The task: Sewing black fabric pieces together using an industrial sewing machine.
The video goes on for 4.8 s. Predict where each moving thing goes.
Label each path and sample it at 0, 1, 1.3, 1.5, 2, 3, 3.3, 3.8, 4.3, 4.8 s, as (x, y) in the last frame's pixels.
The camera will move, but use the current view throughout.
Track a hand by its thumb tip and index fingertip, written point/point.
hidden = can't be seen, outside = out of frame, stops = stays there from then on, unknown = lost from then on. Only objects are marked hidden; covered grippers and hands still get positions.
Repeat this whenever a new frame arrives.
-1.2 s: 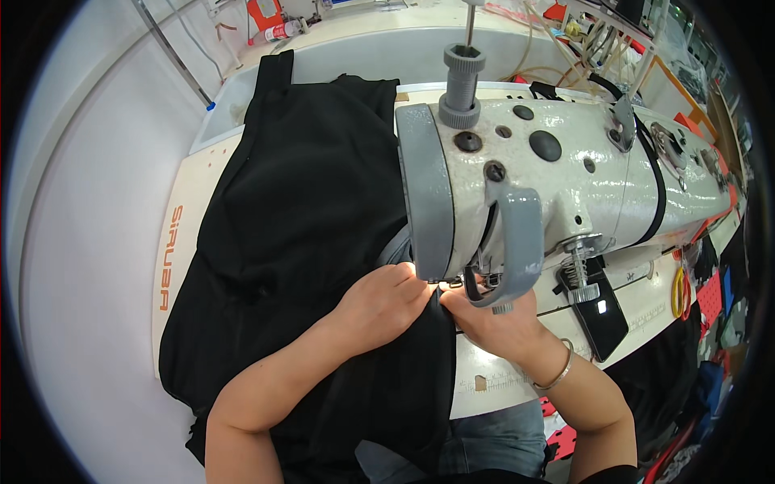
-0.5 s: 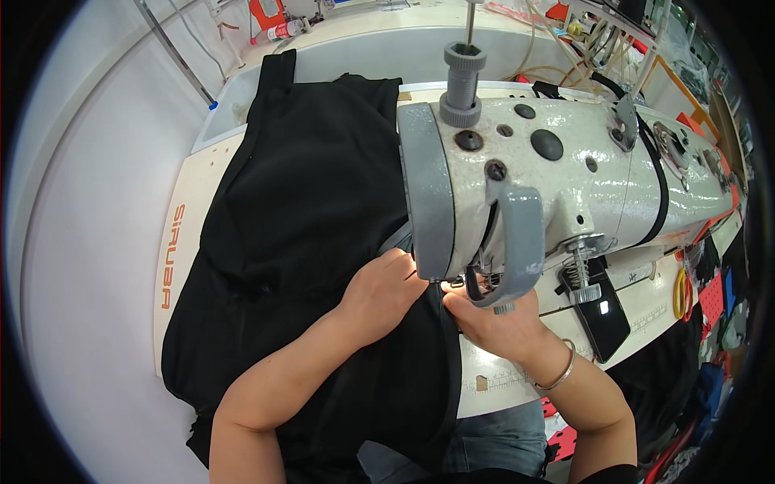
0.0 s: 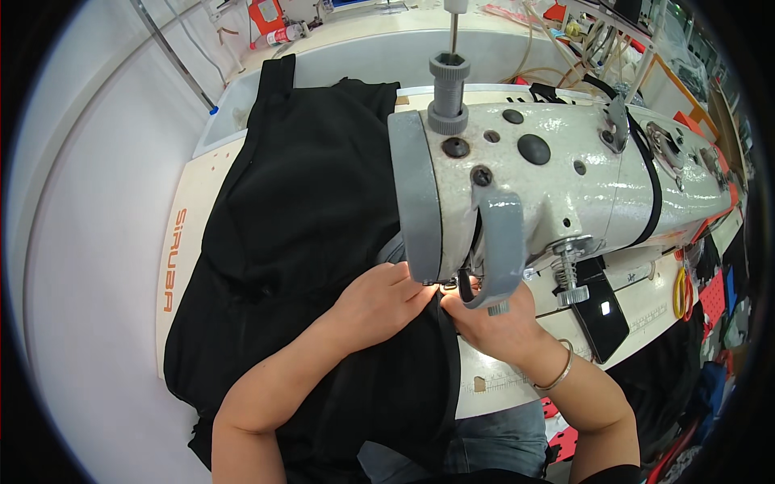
black fabric garment: (315, 264) (314, 263) (315, 262) (313, 263) (310, 260) (316, 300) (315, 300) (313, 292) (315, 288) (315, 280)
left hand: (423, 299)/(427, 289) (419, 303)/(420, 299) (420, 300)/(418, 298) (421, 296)/(418, 296) (416, 289)/(416, 285) (446, 426)/(447, 398) (446, 422)/(444, 391) (434, 371)/(442, 345) (422, 317)/(433, 295) (417, 311)/(431, 288)
right hand: (460, 307)/(454, 307) (462, 308)/(454, 308) (462, 305)/(456, 305) (462, 302)/(455, 304) (459, 299)/(448, 295) (476, 393)/(472, 391) (474, 391)/(471, 389) (470, 402)/(466, 399) (469, 401)/(467, 399) (469, 388)/(463, 381)

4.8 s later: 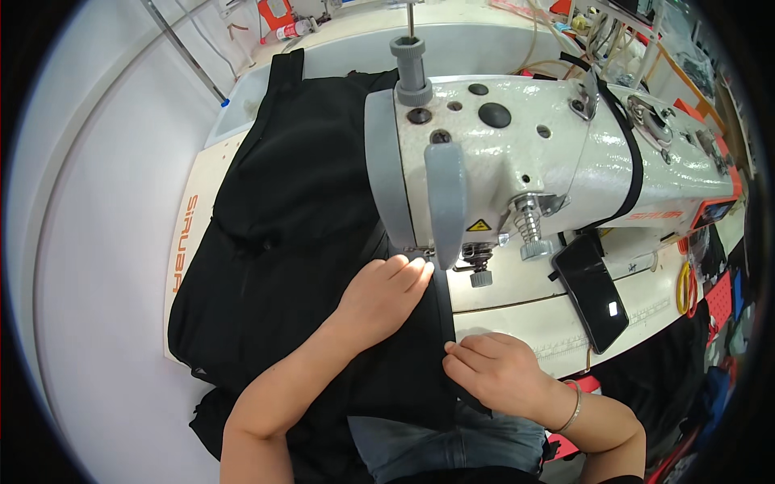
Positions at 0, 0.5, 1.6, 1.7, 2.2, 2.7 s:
black fabric garment: (315, 258) (311, 249) (317, 282) stops
left hand: (413, 291)/(427, 269) (411, 256)/(408, 256) (426, 420)/(436, 421) stops
right hand: (462, 371)/(455, 363) (458, 336)/(451, 329) (466, 410)/(456, 408) (467, 412)/(456, 408) (466, 413)/(455, 410) (462, 416)/(452, 409)

